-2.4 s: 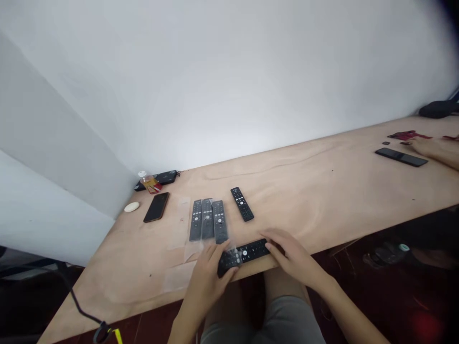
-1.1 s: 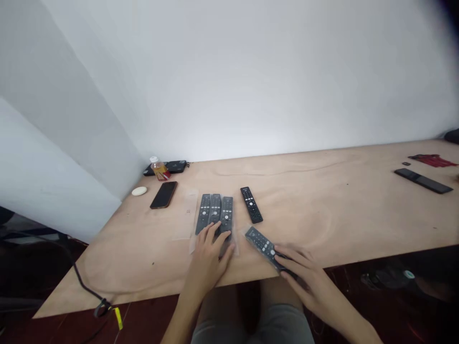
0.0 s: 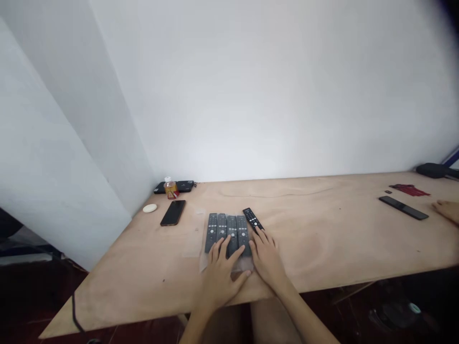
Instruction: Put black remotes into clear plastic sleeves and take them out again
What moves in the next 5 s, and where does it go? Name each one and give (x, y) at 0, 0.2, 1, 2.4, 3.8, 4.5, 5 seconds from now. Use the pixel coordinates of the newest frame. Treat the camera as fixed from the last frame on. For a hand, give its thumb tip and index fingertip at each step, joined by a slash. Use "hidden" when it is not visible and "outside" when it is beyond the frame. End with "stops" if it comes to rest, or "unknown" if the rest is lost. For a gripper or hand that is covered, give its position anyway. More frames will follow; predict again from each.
black remote control: (255, 225) (261, 234) (255, 271) (252, 270) (258, 269) (263, 266) (262, 268)
clear plastic sleeve: (194, 233) (194, 233) (194, 233) (194, 233) (194, 233) (204, 251) (210, 258)
left hand: (244, 270)/(245, 247) (244, 271)/(245, 248) (242, 283)/(245, 266) (241, 275)/(242, 270) (228, 263)/(235, 253) (219, 263)/(218, 260) (235, 270)/(236, 266)
right hand: (253, 242)/(249, 233) (262, 245)/(259, 237) (265, 280)/(256, 256) (264, 264)/(257, 263) (263, 277)/(258, 262) (269, 260)/(263, 261) (269, 260)/(264, 265)

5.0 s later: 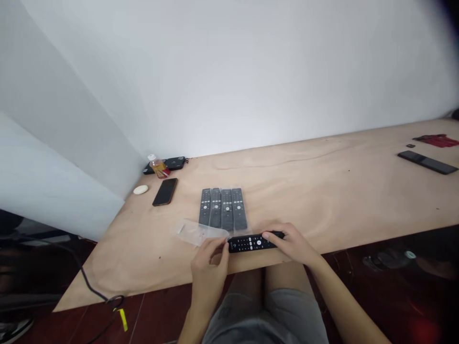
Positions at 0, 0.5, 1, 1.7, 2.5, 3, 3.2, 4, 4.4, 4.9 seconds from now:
black remote control: (205, 207) (205, 207) (205, 207) (205, 207) (205, 207) (205, 207) (207, 199) (212, 249) (214, 246) (211, 245)
black remote control: (239, 208) (239, 208) (239, 208) (239, 208) (239, 208) (238, 197) (238, 195) stops
black remote control: (256, 242) (258, 244) (249, 246) (251, 252) (277, 219) (249, 198) (250, 196) stops
clear plastic sleeve: (204, 214) (204, 214) (204, 214) (204, 214) (204, 214) (204, 214) (205, 202) (219, 255) (223, 249) (219, 245)
clear plastic sleeve: (240, 215) (240, 215) (240, 215) (240, 215) (240, 215) (238, 203) (239, 201) (242, 199) stops
clear plastic sleeve: (203, 234) (201, 246) (206, 257) (260, 248) (278, 223) (250, 200) (251, 198) (255, 203) stops
left hand: (227, 245)/(229, 241) (229, 256)/(236, 239) (238, 255)/(240, 231) (246, 261)/(250, 239) (216, 231)/(219, 215) (228, 220)/(231, 209) (221, 215)/(221, 201) (226, 277)/(236, 250) (224, 252)/(230, 237) (221, 248)/(226, 231)
right hand: (263, 233)/(259, 238) (264, 232)/(260, 239) (267, 232)/(259, 224) (285, 239)/(277, 230) (286, 236)/(276, 222) (247, 217)/(243, 205) (246, 213)/(240, 201) (261, 245)/(258, 249) (257, 250)/(255, 255) (251, 243)/(246, 248)

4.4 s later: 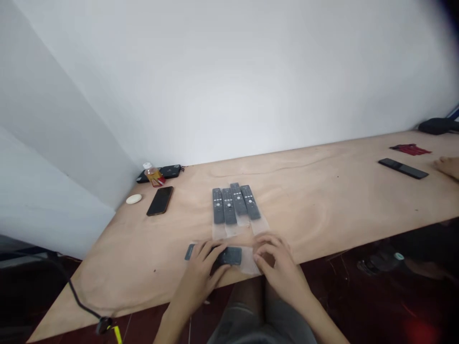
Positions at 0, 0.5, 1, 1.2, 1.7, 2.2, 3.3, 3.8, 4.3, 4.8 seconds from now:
black remote control: (214, 254) (212, 254) (213, 254) (216, 253) (226, 253) (234, 253) (219, 256) (205, 212) stops
black remote control: (218, 205) (218, 205) (218, 205) (218, 205) (218, 205) (218, 205) (218, 205) (218, 205) (214, 214) (237, 264)
clear plastic sleeve: (224, 256) (221, 252) (219, 253) (222, 252) (232, 252) (236, 253) (188, 238) (189, 220) (192, 212) (192, 216)
clear plastic sleeve: (219, 213) (219, 213) (219, 213) (219, 213) (219, 213) (219, 213) (219, 213) (219, 213) (214, 218) (227, 262)
left hand: (223, 262)/(229, 245) (220, 257)/(225, 239) (222, 260)/(228, 241) (222, 259)/(226, 241) (227, 260)/(229, 244) (224, 259)/(228, 244) (192, 249)/(192, 241) (192, 243)/(195, 240) (192, 239)/(197, 231) (224, 270)/(226, 243)
right hand: (256, 257)/(255, 263) (251, 250)/(246, 255) (235, 254)/(233, 251) (241, 251)/(239, 251) (254, 245)/(251, 248) (255, 249)/(257, 251) (232, 279)/(219, 263) (200, 228)/(203, 222) (215, 236)/(217, 236) (250, 274)/(244, 269)

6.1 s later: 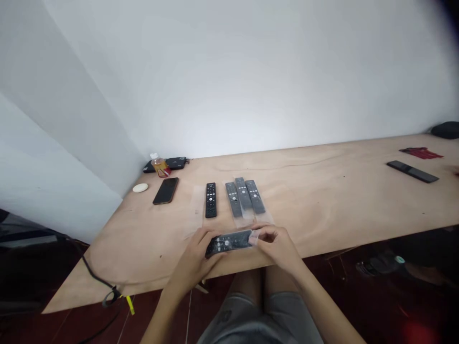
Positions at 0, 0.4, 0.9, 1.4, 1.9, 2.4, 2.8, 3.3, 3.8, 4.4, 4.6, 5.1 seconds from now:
black remote control: (229, 243) (231, 244) (231, 245) (239, 248) (255, 241) (250, 245) (231, 226) (222, 200) stops
black remote control: (234, 200) (234, 200) (234, 200) (234, 200) (234, 200) (234, 200) (234, 200) (232, 199) (257, 249) (230, 247) stops
clear plastic sleeve: (234, 241) (236, 244) (236, 246) (238, 250) (228, 238) (182, 213) (192, 210) (195, 205) (194, 210) stops
clear plastic sleeve: (235, 205) (235, 205) (235, 205) (235, 205) (235, 205) (235, 205) (235, 205) (233, 201) (251, 247) (238, 246) stops
left hand: (223, 251)/(223, 238) (223, 252)/(223, 239) (224, 252)/(223, 241) (222, 253)/(219, 245) (209, 239)/(205, 231) (188, 196)/(182, 189) (200, 197)/(195, 188) (201, 225)/(202, 219) (214, 241)/(216, 228) (225, 257)/(224, 244) (226, 256)/(224, 244) (225, 253)/(224, 242)
right hand: (250, 239)/(251, 241) (253, 240)/(252, 242) (251, 245)/(249, 245) (272, 245)/(270, 243) (284, 242)/(277, 240) (268, 255)/(264, 246) (239, 242)/(233, 229) (227, 212)/(231, 206) (275, 262)/(260, 253) (271, 240)/(267, 235) (263, 243)/(265, 244) (265, 243)/(261, 241)

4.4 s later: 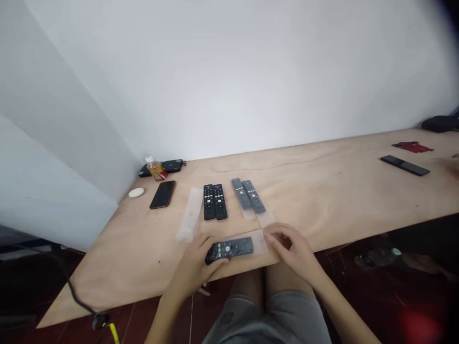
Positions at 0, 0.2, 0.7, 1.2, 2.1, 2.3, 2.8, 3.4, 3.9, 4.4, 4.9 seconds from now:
black remote control: (229, 248) (229, 249) (229, 246) (229, 247) (230, 247) (230, 247) (229, 248) (235, 248) (262, 228) (231, 206) (230, 201)
clear plastic sleeve: (237, 247) (236, 247) (237, 244) (236, 245) (237, 245) (237, 246) (235, 247) (237, 247) (218, 258) stops
left hand: (225, 258)/(224, 246) (225, 257)/(224, 245) (224, 254)/(223, 243) (225, 253)/(224, 242) (226, 254)/(224, 242) (225, 254)/(224, 242) (224, 255)/(223, 243) (224, 257)/(223, 247) (197, 270)/(199, 259) (200, 268)/(202, 259) (203, 257)/(205, 249)
right hand: (269, 239)/(266, 234) (262, 242)/(263, 243) (263, 242)/(260, 241) (263, 245)/(256, 242) (260, 242)/(258, 243) (264, 243)/(257, 248) (253, 239)/(253, 245) (259, 242)/(257, 241) (276, 233)/(276, 229) (235, 216)/(234, 210) (238, 247)/(239, 250)

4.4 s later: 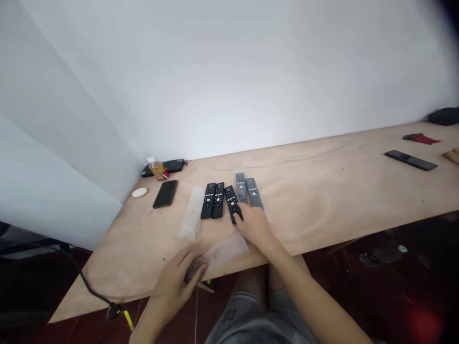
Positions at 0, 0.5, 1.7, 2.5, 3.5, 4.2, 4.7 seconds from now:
black remote control: (242, 188) (242, 188) (242, 187) (245, 196) (250, 249) (233, 240) (231, 243)
clear plastic sleeve: (221, 254) (224, 255) (194, 210) (190, 211) stops
clear plastic sleeve: (242, 193) (242, 193) (244, 191) (246, 199) (246, 249) (242, 235) (235, 241)
left hand: (203, 266)/(205, 257) (205, 255)/(207, 248) (188, 210)/(186, 202) (227, 228)/(229, 215) (241, 259)/(246, 238) (224, 249)/(229, 235) (224, 250)/(228, 237)
right hand: (237, 214)/(236, 209) (241, 245)/(242, 248) (235, 214)/(232, 203) (240, 213)/(239, 206) (263, 252)/(250, 239) (268, 229)/(266, 235) (252, 237)/(251, 236)

